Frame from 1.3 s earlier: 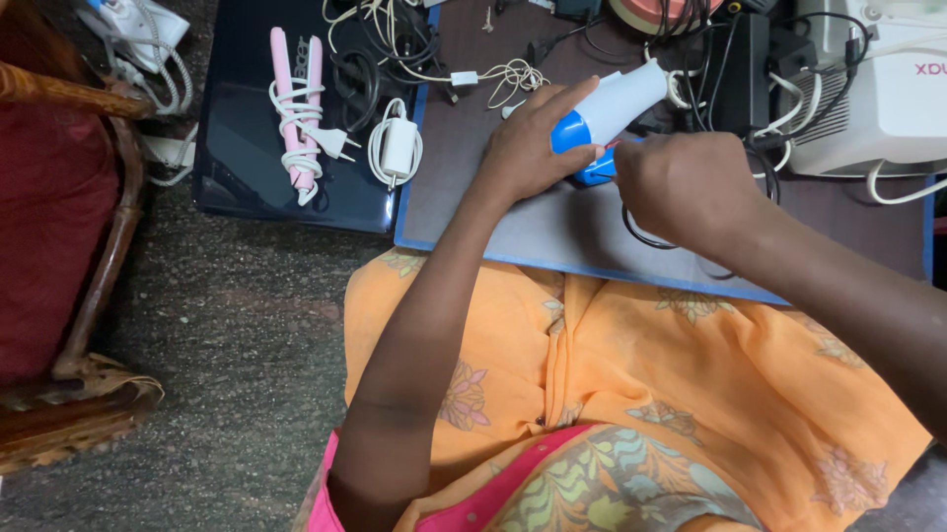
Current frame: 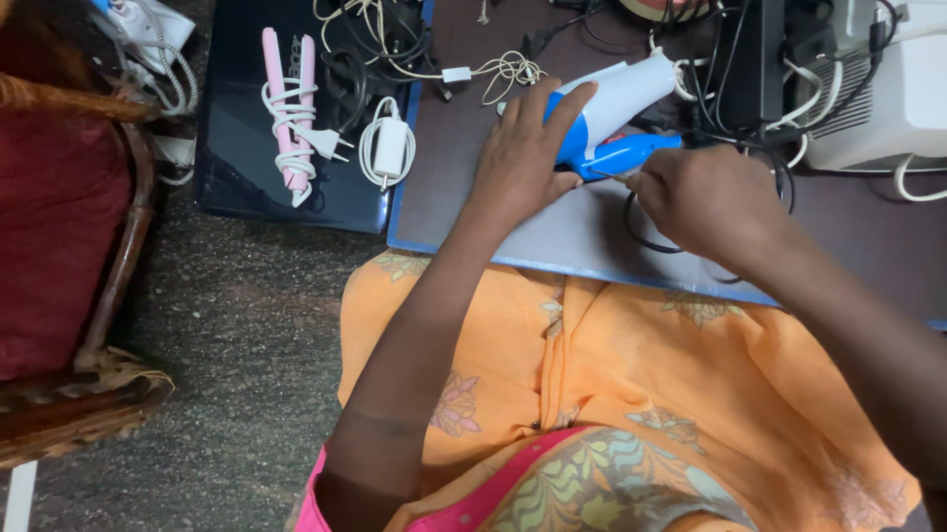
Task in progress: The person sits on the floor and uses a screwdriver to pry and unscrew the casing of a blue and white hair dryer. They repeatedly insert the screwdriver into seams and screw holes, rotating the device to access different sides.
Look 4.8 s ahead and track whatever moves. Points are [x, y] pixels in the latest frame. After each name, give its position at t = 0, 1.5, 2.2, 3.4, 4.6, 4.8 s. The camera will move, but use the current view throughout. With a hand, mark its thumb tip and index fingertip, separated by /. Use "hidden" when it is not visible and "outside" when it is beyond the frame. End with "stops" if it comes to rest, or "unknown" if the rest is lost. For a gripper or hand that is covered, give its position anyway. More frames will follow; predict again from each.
blue and white hair dryer: [604, 118] [622, 121] [593, 83] [588, 101] [552, 88] [547, 80]
screwdriver with amber handle: [627, 179] [727, 128] [631, 198] [656, 174] [706, 145] [766, 118]
left hand: [574, 184]/[589, 82] [587, 121]/[568, 103] [566, 126]/[565, 98] [589, 141]/[580, 106] [543, 114]/[549, 104] [546, 106]/[543, 110]
right hand: [632, 179]/[654, 184] [705, 152]/[715, 146] [626, 205]/[642, 188] [653, 192]/[645, 161] [707, 168]/[677, 157] [768, 147]/[735, 145]

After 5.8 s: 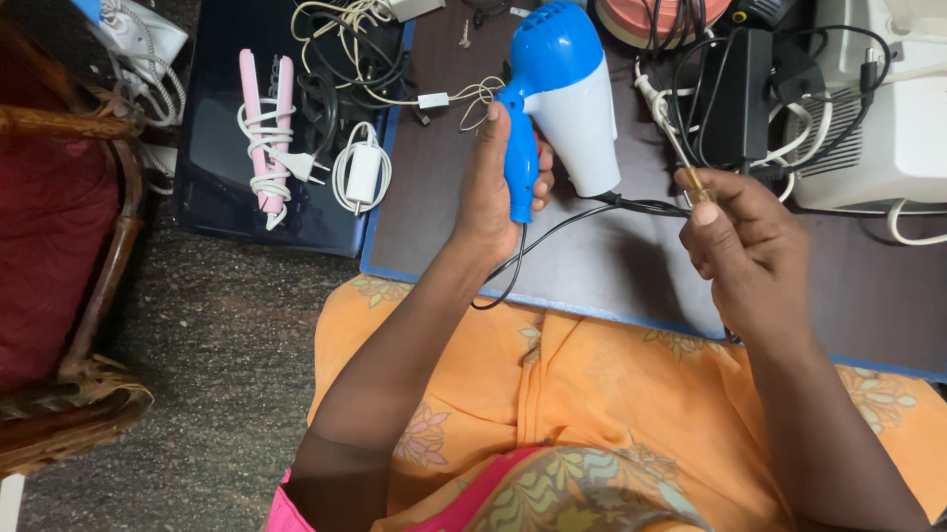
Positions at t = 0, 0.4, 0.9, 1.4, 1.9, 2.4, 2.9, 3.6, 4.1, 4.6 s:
blue and white hair dryer: [559, 100] [586, 106] [628, 105] [645, 113] [620, 120] [588, 80] [598, 85] [596, 79] [572, 66] [555, 56]
screwdriver with amber handle: [694, 183] [648, 203] [725, 175] [778, 143] [758, 139] [645, 224] [639, 212] [617, 185] [586, 188] [569, 173]
left hand: [488, 106]/[535, 140] [501, 113]/[546, 155] [544, 129]/[598, 161] [565, 144]/[597, 186] [550, 134]/[614, 170] [520, 124]/[587, 131] [529, 133]/[595, 139] [529, 132]/[579, 128] [509, 123]/[568, 117] [492, 116]/[557, 115]
right hand: [702, 209]/[687, 186] [655, 228]/[648, 202] [695, 203]/[721, 176] [740, 176]/[764, 156] [737, 163]/[751, 136] [657, 246]/[673, 210] [647, 234]/[663, 208] [661, 232]/[635, 185] [599, 203]/[602, 173] [591, 201]/[592, 177]

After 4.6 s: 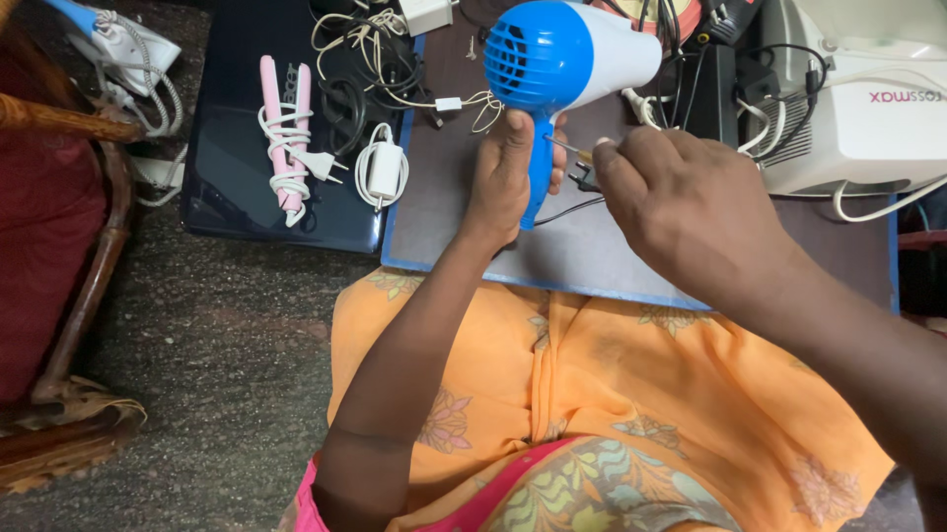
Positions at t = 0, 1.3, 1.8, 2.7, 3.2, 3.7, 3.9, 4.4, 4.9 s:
blue and white hair dryer: [562, 71] [585, 97] [565, 89] [544, 102] [578, 87] stops
screwdriver with amber handle: [589, 157] [689, 79] [626, 126] [600, 150] [671, 94] [676, 84] [675, 93] stops
left hand: [513, 118]/[559, 123] [518, 114]/[572, 153] [483, 99]/[547, 135] [449, 110]/[526, 129] [505, 111]/[579, 144] [517, 118]/[585, 154] [517, 115]/[585, 156] [527, 126]/[573, 168] [515, 115]/[581, 156]
right hand: [607, 180]/[609, 159] [661, 106]/[705, 72] [598, 148]/[644, 66] [572, 170]/[613, 95] [639, 132]/[647, 41] [653, 130]/[647, 33] [654, 134]/[655, 41] [646, 133]/[652, 45] [646, 135]/[653, 47]

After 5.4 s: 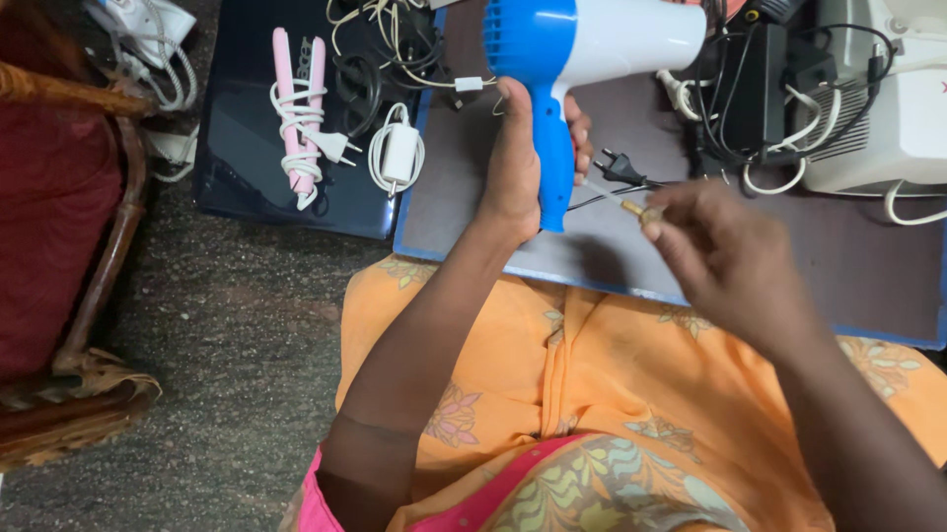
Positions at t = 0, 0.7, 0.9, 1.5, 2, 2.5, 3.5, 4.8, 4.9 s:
blue and white hair dryer: [570, 59] [562, 50] [571, 49] [587, 55] [594, 62] [576, 47] [588, 51] [680, 70] [672, 72]
screwdriver with amber handle: [639, 213] [643, 191] [645, 170] [655, 171] [678, 171] [670, 167] [623, 175] [754, 153] [738, 161]
left hand: [497, 87]/[570, 117] [499, 89]/[572, 104] [530, 99]/[578, 103] [575, 120]/[577, 105] [570, 120]/[585, 106] [515, 96]/[580, 111] [528, 103]/[585, 114] [637, 100]/[647, 125] [634, 98]/[645, 123]
right hand: [650, 226]/[662, 197] [657, 216]/[674, 205] [672, 197]/[686, 185] [667, 198]/[675, 172] [699, 198]/[710, 170] [708, 196]/[723, 178] [631, 206]/[646, 168] [811, 165]/[808, 150] [792, 169]/[786, 160]

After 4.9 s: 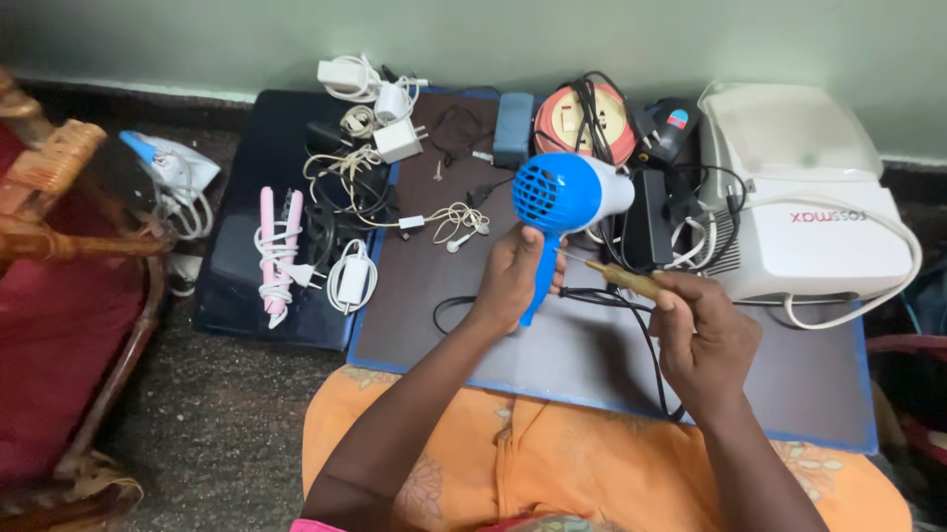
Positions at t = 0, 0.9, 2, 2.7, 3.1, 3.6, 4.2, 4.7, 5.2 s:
screwdriver with amber handle: [621, 278] [609, 299] [615, 307] [610, 309] [614, 310] [616, 307] [628, 301] [616, 303] [621, 298]
left hand: [529, 229]/[559, 240] [518, 230]/[557, 249] [514, 234]/[563, 260] [521, 242]/[560, 257] [524, 247]/[556, 256] [534, 250]/[559, 256] [537, 248]/[561, 253] stops
right hand: [664, 285]/[661, 276] [621, 321]/[649, 330] [638, 331]/[648, 306] [633, 336]/[643, 315] [637, 337]/[644, 315] [639, 328]/[649, 316] [652, 315]/[667, 306] [628, 323]/[646, 307] [649, 301]/[642, 301]

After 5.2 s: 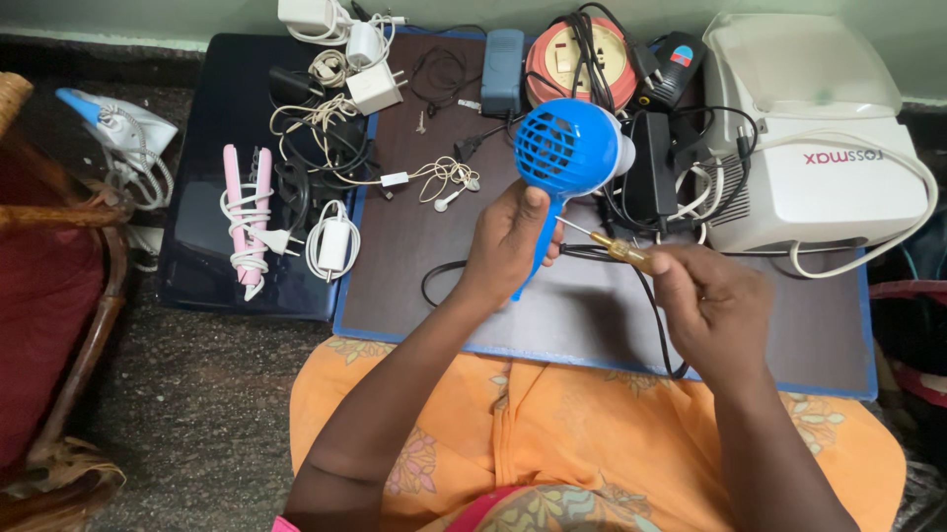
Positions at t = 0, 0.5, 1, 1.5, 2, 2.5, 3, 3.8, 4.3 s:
blue and white hair dryer: [571, 160] [574, 158] [572, 162] [565, 150] [523, 125] stops
screwdriver with amber handle: [624, 251] [619, 260] [625, 251] [634, 255] [609, 294] [587, 299] [581, 300] [579, 293] [585, 289]
left hand: [533, 192]/[559, 207] [533, 189]/[559, 210] [536, 196]/[558, 202] [508, 175]/[555, 207] [453, 155]/[524, 184] [452, 162]/[526, 184] [468, 168]/[529, 188] [471, 164]/[526, 186] [481, 170]/[532, 186]
right hand: [656, 252]/[648, 254] [628, 282]/[644, 269] [650, 258]/[644, 266] [651, 278]/[665, 248] [632, 314]/[638, 284] [605, 320]/[609, 293] [599, 322]/[602, 291] [600, 315]/[594, 291] [599, 308]/[603, 282]

